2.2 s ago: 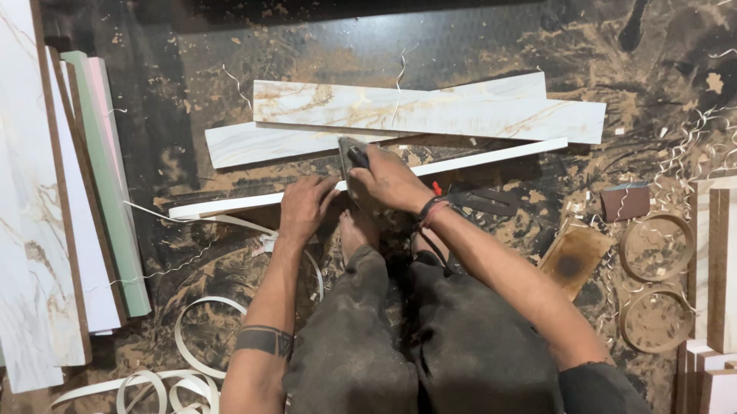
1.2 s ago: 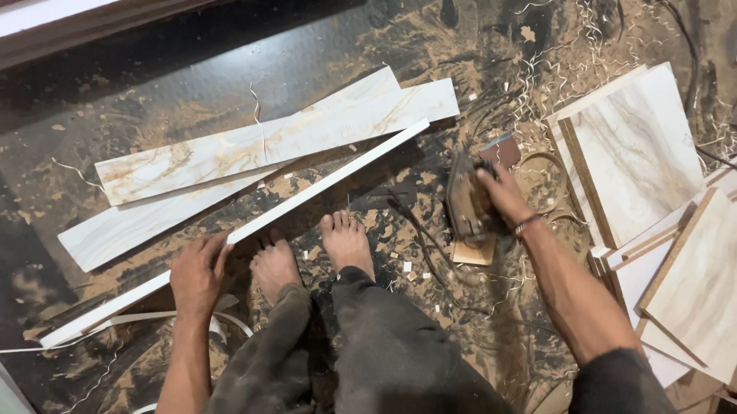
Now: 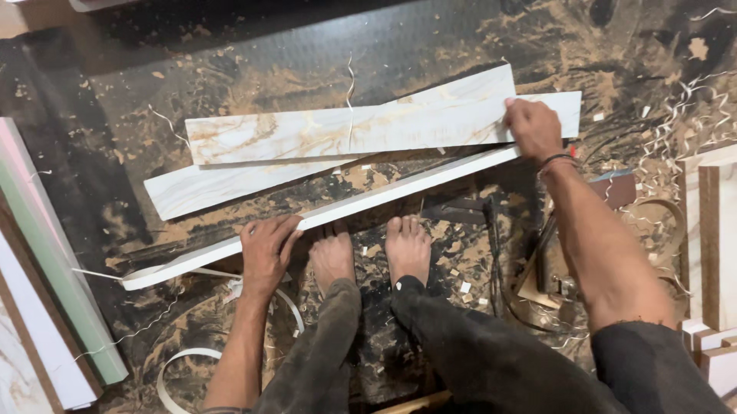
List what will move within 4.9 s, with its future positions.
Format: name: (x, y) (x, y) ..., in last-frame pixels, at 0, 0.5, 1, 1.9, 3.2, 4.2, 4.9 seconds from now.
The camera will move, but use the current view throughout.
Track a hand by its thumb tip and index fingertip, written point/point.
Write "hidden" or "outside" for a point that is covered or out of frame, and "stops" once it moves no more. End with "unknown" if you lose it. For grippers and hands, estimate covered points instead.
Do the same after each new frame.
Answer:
marble-pattern board strip: (332, 213) (345, 206) (331, 211) (327, 209) (330, 209) (351, 205) (467, 171)
white edge banding tape: (219, 274) (220, 275) (218, 272) (223, 271) (223, 271) (223, 274) (236, 257)
left hand: (300, 233)/(298, 219) (298, 232)/(299, 221) (303, 228)/(302, 214) (305, 224)/(302, 210) (305, 226)/(302, 212) (318, 227)/(315, 209) (316, 220)/(313, 200)
right hand: (498, 105)/(503, 124) (296, 222)/(290, 191) (503, 101)/(516, 78) (543, 131)/(547, 135) (546, 124)/(549, 117) (345, 209)/(334, 193) (607, 200)/(636, 199)

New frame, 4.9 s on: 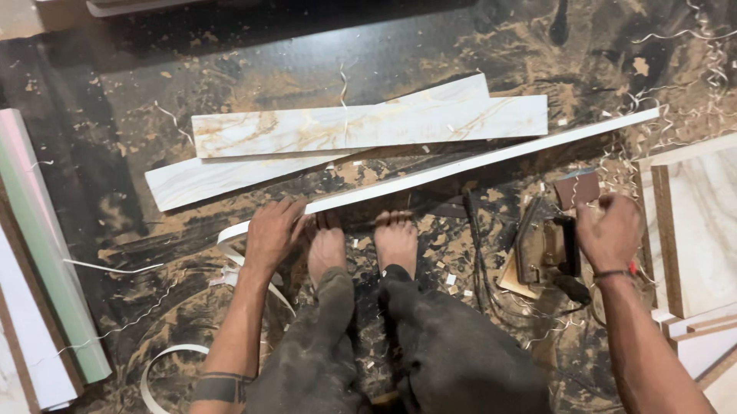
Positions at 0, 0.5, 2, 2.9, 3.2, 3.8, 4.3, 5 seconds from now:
old electric iron: (546, 244) (544, 242) (441, 170) (340, 203) (308, 211) (297, 216) stops
marble-pattern board strip: (449, 171) (443, 173) (434, 175) (460, 168) (453, 171) (457, 170) stops
white edge banding tape: (230, 251) (225, 259) (209, 268) (214, 267) (205, 275) (210, 287) stops
left hand: (309, 217)/(306, 198) (304, 219)/(302, 202) (327, 210)/(324, 194) (324, 206)/(323, 195) (314, 205)/(312, 201) (320, 200)/(317, 202) (320, 198)/(316, 201) (314, 204)/(314, 201)
right hand: (575, 200)/(600, 199) (558, 208)/(550, 224) (471, 122)/(476, 127) (356, 161)/(372, 162) (333, 171)/(352, 171) (328, 172)/(348, 170) stops

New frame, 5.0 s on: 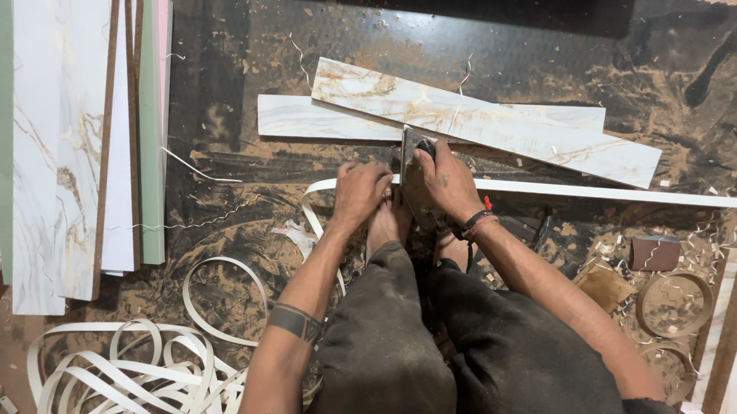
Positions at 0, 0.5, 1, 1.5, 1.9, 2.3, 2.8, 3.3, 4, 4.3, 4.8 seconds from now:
old electric iron: (421, 175) (420, 175) (471, 181) (607, 194) (485, 184) (408, 175) (562, 185) (451, 179) (527, 183) (629, 215) (606, 311)
marble-pattern board strip: (558, 191) (559, 191) (570, 191) (572, 192) (576, 191) (568, 191) (579, 191) (580, 192) (589, 192) (582, 193) (580, 193)
white edge banding tape: (311, 215) (291, 220) (325, 196) stops
left hand: (390, 178)/(390, 176) (351, 187)/(348, 183) (390, 190)/(390, 169) (400, 185)/(400, 173) (389, 179)/(390, 165) (362, 182)/(364, 169) (397, 181)/(398, 175) (379, 176)/(379, 163) (392, 186)/(395, 176) (386, 190)/(390, 180) (385, 186)/(389, 177)
right hand: (418, 152)/(434, 156) (415, 152)/(430, 155) (469, 153)/(476, 160) (622, 161)/(619, 167) (482, 152)/(492, 158) (401, 151)/(414, 155) (568, 155)/(567, 161) (443, 152)/(453, 151) (524, 157)/(527, 158) (635, 191)/(628, 198) (626, 300)/(614, 306)

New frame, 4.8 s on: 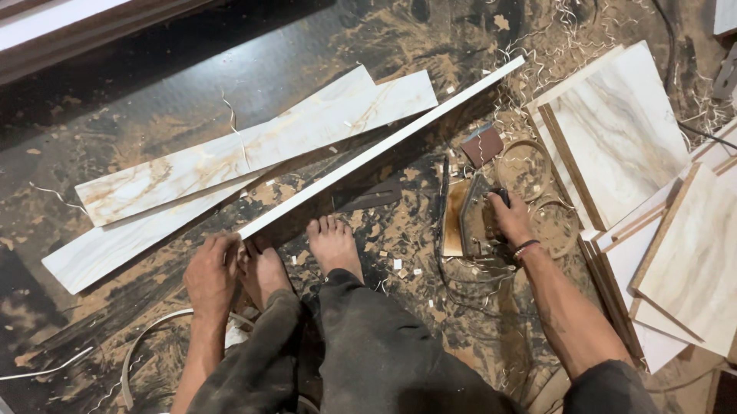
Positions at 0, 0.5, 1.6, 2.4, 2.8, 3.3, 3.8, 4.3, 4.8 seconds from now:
marble-pattern board strip: (382, 147) (384, 150) (357, 173) (378, 172) (372, 174) (339, 173) (550, 31) (279, 231) (282, 246)
left hand: (238, 247)/(236, 237) (242, 254)/(239, 235) (218, 280)/(203, 255) (229, 284)/(220, 261) (223, 273)/(206, 252) (193, 221)/(169, 185) (304, 251)/(217, 144) (252, 281)/(223, 231) (223, 295)/(190, 268)
right hand: (492, 191)/(490, 200) (407, 131)/(414, 125) (319, 124)/(309, 118) (397, 89)/(389, 108) (185, 310)/(117, 243) (289, 223)/(262, 133) (573, 15)/outside (386, 155)/(376, 153) (384, 221)/(390, 200)

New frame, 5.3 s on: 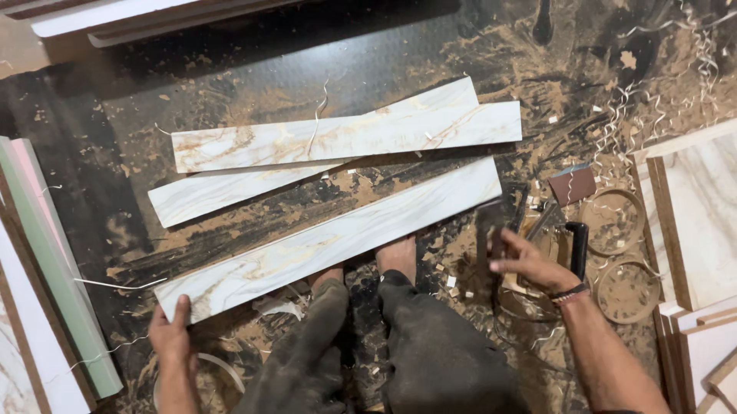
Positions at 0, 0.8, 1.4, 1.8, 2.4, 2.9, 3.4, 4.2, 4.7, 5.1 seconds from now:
marble-pattern board strip: (334, 239) (283, 264) (280, 269) (331, 244) (329, 249) (354, 234) (345, 225) (71, 274) outside outside
dark flat scraper blade: (489, 233) (479, 202) (481, 195) (382, 192) (177, 163) hidden hidden hidden hidden hidden
left hand: (183, 298)/(177, 292) (118, 312)/(87, 298) (118, 316)/(82, 303) (165, 271)/(120, 246) (178, 249)/(90, 216) (183, 249)/(186, 235) (147, 318)/(151, 302) outside outside (144, 356)/(146, 353)
right hand: (494, 258)/(492, 234) (473, 193)/(470, 185) (463, 194)/(449, 196) (354, 214)/(342, 214) (119, 199)/(124, 198) (448, 201)/(452, 193) (412, 197)/(397, 182) (375, 220)/(366, 211) (397, 199)/(394, 192) (422, 196)/(421, 189)

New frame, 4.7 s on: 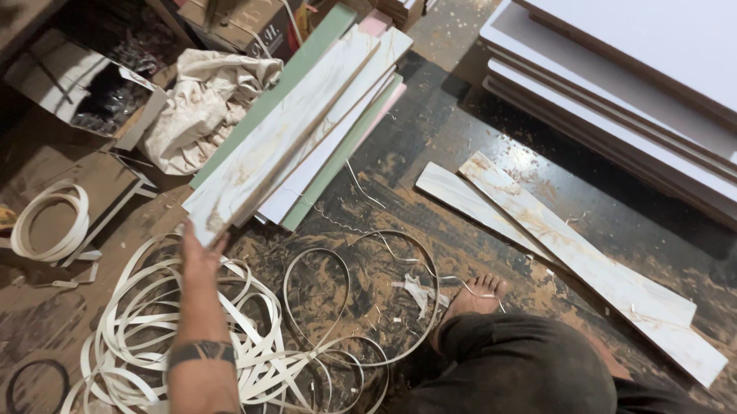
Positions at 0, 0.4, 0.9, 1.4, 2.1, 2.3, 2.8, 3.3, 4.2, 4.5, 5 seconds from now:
white edge banding tape: (386, 232) (386, 232) (462, 231) (678, 204) (547, 253) (528, 251) (552, 275) (563, 262) (541, 262) (545, 263) (576, 263)
marble-pattern board strip: (582, 259) (582, 259) (582, 259) (582, 266) (556, 284) (559, 284) (539, 280) (529, 276) (491, 248) stops
left hand: (183, 208)/(195, 210) (316, 235)/(313, 235) (406, 246)/(388, 252) (405, 239)/(405, 236) (509, 288)/(516, 276) (502, 285)/(506, 274) (522, 297)/(527, 284) (471, 267)/(472, 257) (533, 305)/(546, 304) (541, 310)/(547, 303) (541, 309)/(545, 302)
right hand: (545, 329)/(541, 323) (559, 349)/(558, 344) (566, 348)/(572, 343) (573, 306)/(575, 268) (533, 304)/(539, 289) (570, 318)/(586, 300) (657, 370)/(660, 365) (675, 372)/(674, 367) (603, 345)/(608, 336) (600, 343)/(607, 335) (624, 367)/(635, 357)

